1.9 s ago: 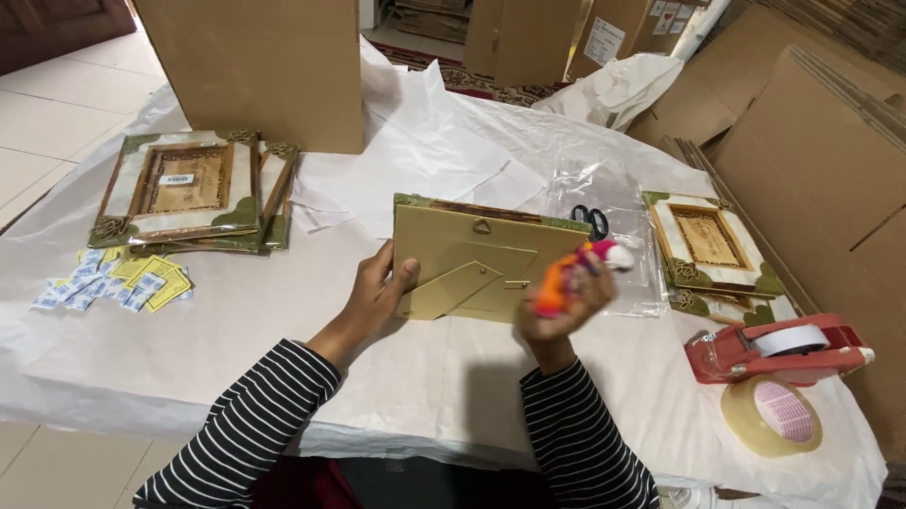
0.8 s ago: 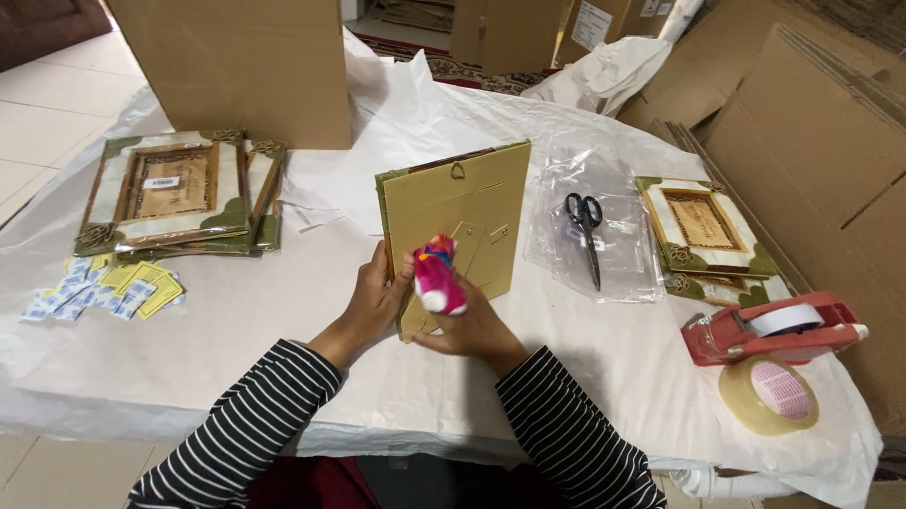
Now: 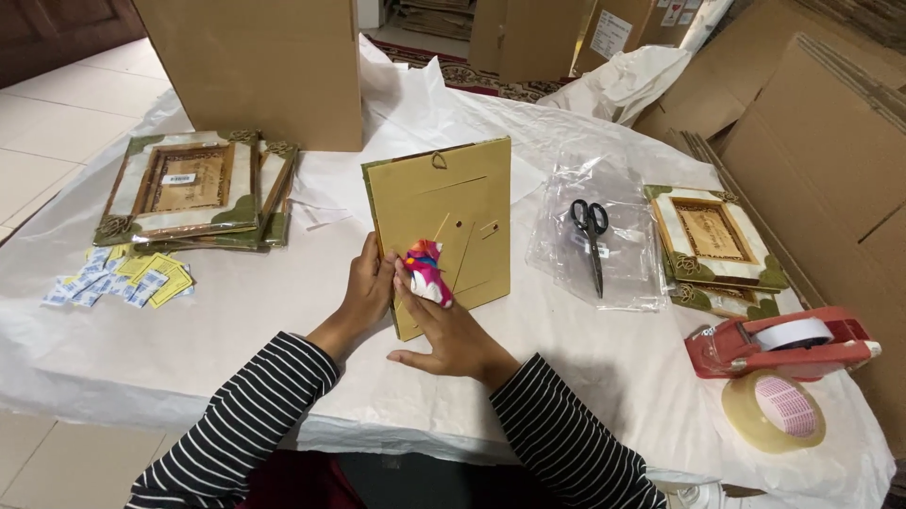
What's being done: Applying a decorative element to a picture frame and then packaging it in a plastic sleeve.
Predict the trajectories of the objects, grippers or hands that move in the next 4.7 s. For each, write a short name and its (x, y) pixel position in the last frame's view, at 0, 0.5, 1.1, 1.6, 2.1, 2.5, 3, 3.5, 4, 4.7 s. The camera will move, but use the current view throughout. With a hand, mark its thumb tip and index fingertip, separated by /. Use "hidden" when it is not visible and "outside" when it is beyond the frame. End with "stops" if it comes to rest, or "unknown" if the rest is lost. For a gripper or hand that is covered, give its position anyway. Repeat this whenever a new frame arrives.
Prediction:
multicolored cloth: (425, 273) (474, 245) (420, 310) (475, 270) (466, 289) (478, 281) (493, 272) (490, 265) (467, 288) (467, 299)
right hand: (387, 361)/(389, 280) (472, 261)/(469, 239) (399, 350)/(393, 321) (453, 286)/(454, 282) (439, 306)/(442, 302) (444, 305)/(464, 319) (488, 270)/(498, 249) (481, 264)/(491, 256) (456, 282)/(469, 274) (464, 279)/(468, 276)

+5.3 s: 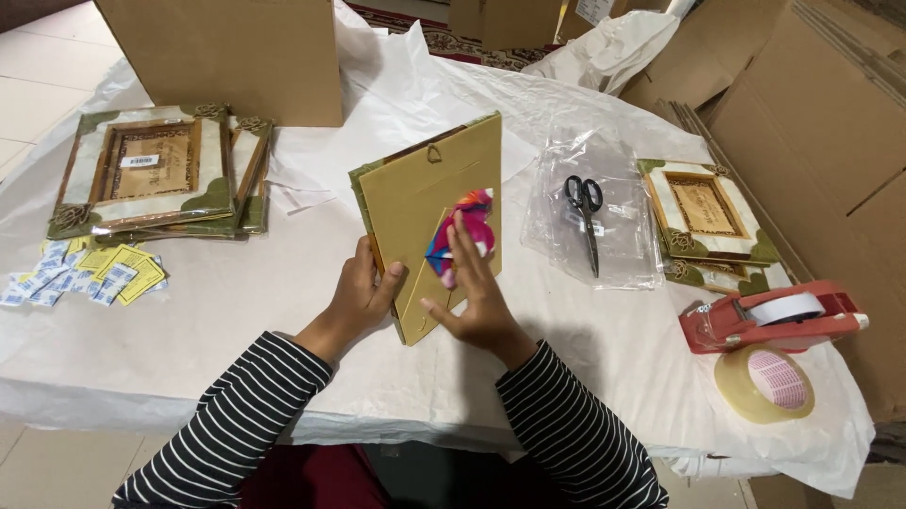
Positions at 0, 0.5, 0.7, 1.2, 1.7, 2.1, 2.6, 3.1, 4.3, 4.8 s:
multicolored cloth: (462, 238) (428, 259) (429, 272) (414, 306) (454, 278) (432, 319) (432, 317) (430, 318) (484, 243) (482, 238)
left hand: (399, 260)/(396, 246) (388, 243)/(391, 232) (386, 243)/(389, 234) (382, 250)/(385, 238) (388, 250)/(389, 241) (389, 249)/(390, 238) (386, 245)/(387, 234) (384, 241)/(386, 231) (386, 253)/(385, 241) (383, 257)/(384, 244)
right hand: (426, 303)/(446, 231) (408, 320)/(397, 272) (424, 303)/(399, 293) (412, 336)/(396, 334) (450, 282)/(450, 272) (431, 324)/(426, 318) (432, 325)/(429, 319) (434, 321)/(426, 317) (468, 256)/(496, 206) (444, 268)/(470, 208)

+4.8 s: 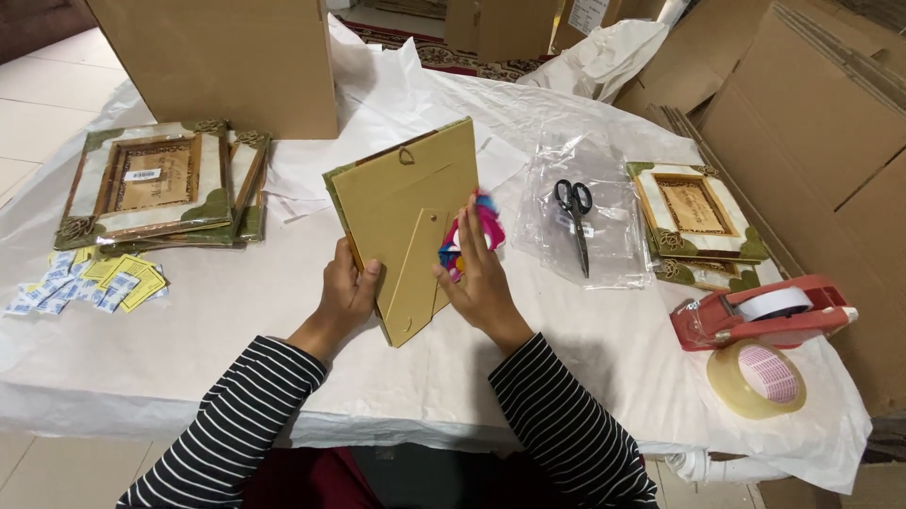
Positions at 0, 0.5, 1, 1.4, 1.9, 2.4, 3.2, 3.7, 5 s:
multicolored cloth: (470, 238) (471, 249) (678, 211) (720, 255) (688, 277) (686, 278) (692, 284) (689, 285) (695, 275)
left hand: (374, 257)/(375, 246) (352, 227)/(358, 224) (352, 228)/(356, 228) (356, 227)/(359, 231) (356, 231)/(359, 236) (356, 230)/(359, 235) (362, 235)/(360, 231) (359, 231)/(364, 228) (357, 236)/(357, 234)
right hand: (435, 267)/(459, 209) (469, 252)/(472, 228) (610, 207)/(641, 190) (663, 234)/(693, 228) (642, 251)/(652, 250) (640, 248)/(659, 255) (635, 254)/(661, 267) (631, 258)/(651, 274) (638, 247)/(684, 249)

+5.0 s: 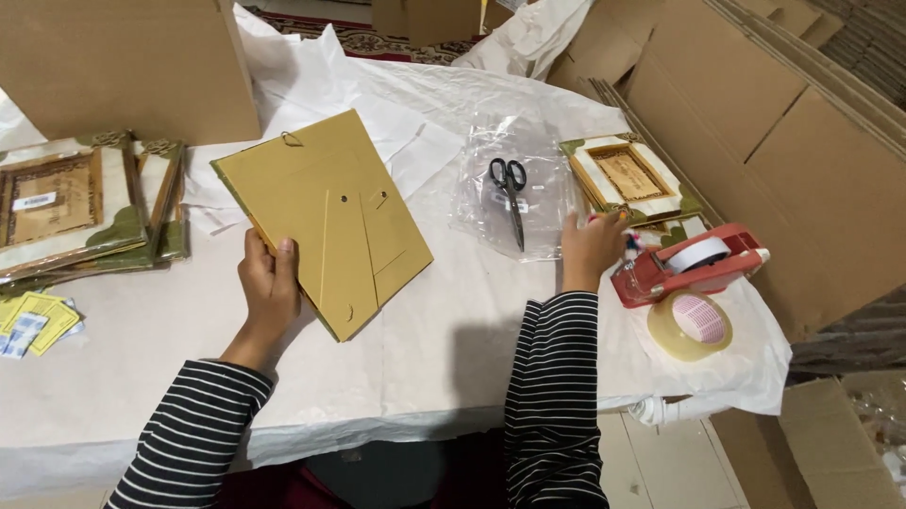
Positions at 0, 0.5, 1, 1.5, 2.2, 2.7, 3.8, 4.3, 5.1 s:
green and white picture frame with tan back: (323, 219) (325, 219) (327, 223) (328, 220) (329, 222) (334, 220) (393, 280) (412, 349) (394, 311)
multicolored cloth: (624, 238) (647, 210) (622, 256) (601, 256) stops
black scissors: (511, 197) (511, 197) (511, 197) (509, 194) (610, 195) (584, 215) (595, 236) stops
clear plastic sleeve: (514, 189) (514, 189) (514, 189) (514, 189) (514, 189) (514, 189) (509, 177) (496, 187) (480, 211)
left hand: (282, 241)/(283, 238) (284, 241)/(285, 240) (284, 238)/(285, 237) (281, 240)/(284, 235) (286, 242)/(288, 236) (288, 242)/(291, 236) (335, 295)/(323, 304) (352, 362)/(368, 366) (316, 340)/(334, 320)
right hand: (571, 217)/(612, 214) (586, 193)/(645, 172) (567, 223)/(618, 214) (509, 221)/(517, 212) (602, 226)/(614, 222) (597, 219)/(606, 226) (572, 190)/(572, 187) (516, 225)/(545, 194) (472, 265)/(497, 212)

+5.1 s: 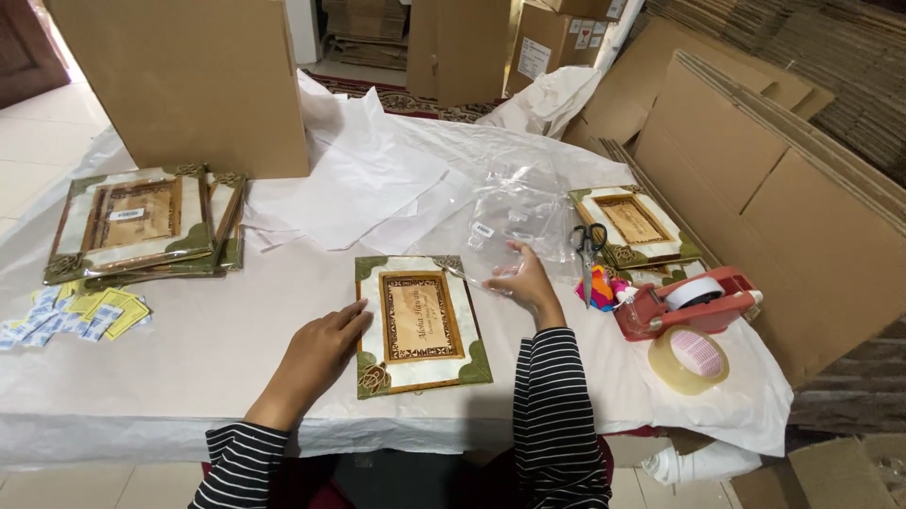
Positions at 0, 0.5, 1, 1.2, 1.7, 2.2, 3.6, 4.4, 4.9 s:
clear plastic sleeve: (498, 240) (516, 283) (483, 335) (469, 307) (436, 282) (421, 194) (417, 216) (424, 212) (414, 216)
left hand: (353, 337)/(369, 321) (353, 338)/(364, 324) (384, 371)/(384, 336) (371, 374)/(371, 351) (351, 346)/(337, 310) (366, 222)/(361, 207) (380, 254)/(366, 227) (379, 247)/(371, 245) (378, 239)/(374, 236)
right hand: (490, 287)/(513, 243) (487, 349)/(545, 299) (467, 443)/(499, 387) (466, 435)/(503, 369) (533, 272)/(548, 237) (438, 259)/(470, 215) (453, 257)/(457, 251) (456, 255)/(463, 252) (462, 230)/(469, 235)

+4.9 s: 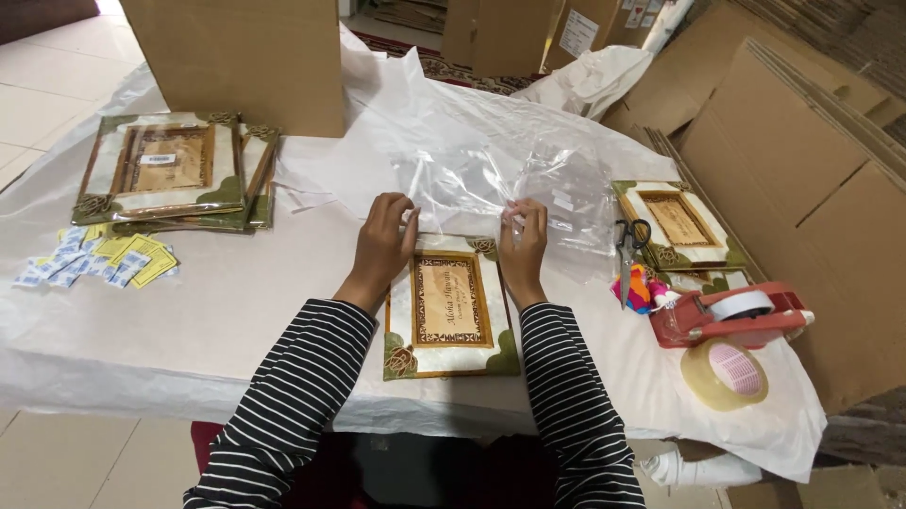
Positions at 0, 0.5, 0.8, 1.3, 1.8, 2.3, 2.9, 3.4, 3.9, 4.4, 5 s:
green and white picture frame with tan back: (449, 300) (449, 300) (449, 300) (449, 300) (449, 300) (447, 301) (463, 300) (456, 300) (452, 300) (458, 307) (464, 319)
clear plastic sleeve: (453, 191) (439, 189) (442, 188) (443, 191) (436, 190) (424, 182) (427, 184) (447, 190) (442, 188) (447, 187) (450, 191)
left hand: (415, 212)/(412, 209) (405, 218)/(399, 202) (397, 210)/(392, 205) (406, 213)/(411, 207) (403, 237)/(424, 217) (388, 232)/(412, 199) (380, 233)/(409, 200) (404, 247)/(431, 216) (404, 245)/(425, 217) (401, 238)/(425, 216) (412, 238)/(424, 218)
right hand: (504, 212)/(510, 218) (483, 229)/(485, 212) (488, 235)/(496, 210) (502, 225)/(501, 217) (500, 233)/(509, 228) (464, 265)/(496, 254) (489, 251)/(509, 239) (483, 252)/(497, 240) (474, 251)/(495, 231) (471, 252)/(501, 220) (469, 256)/(500, 219)

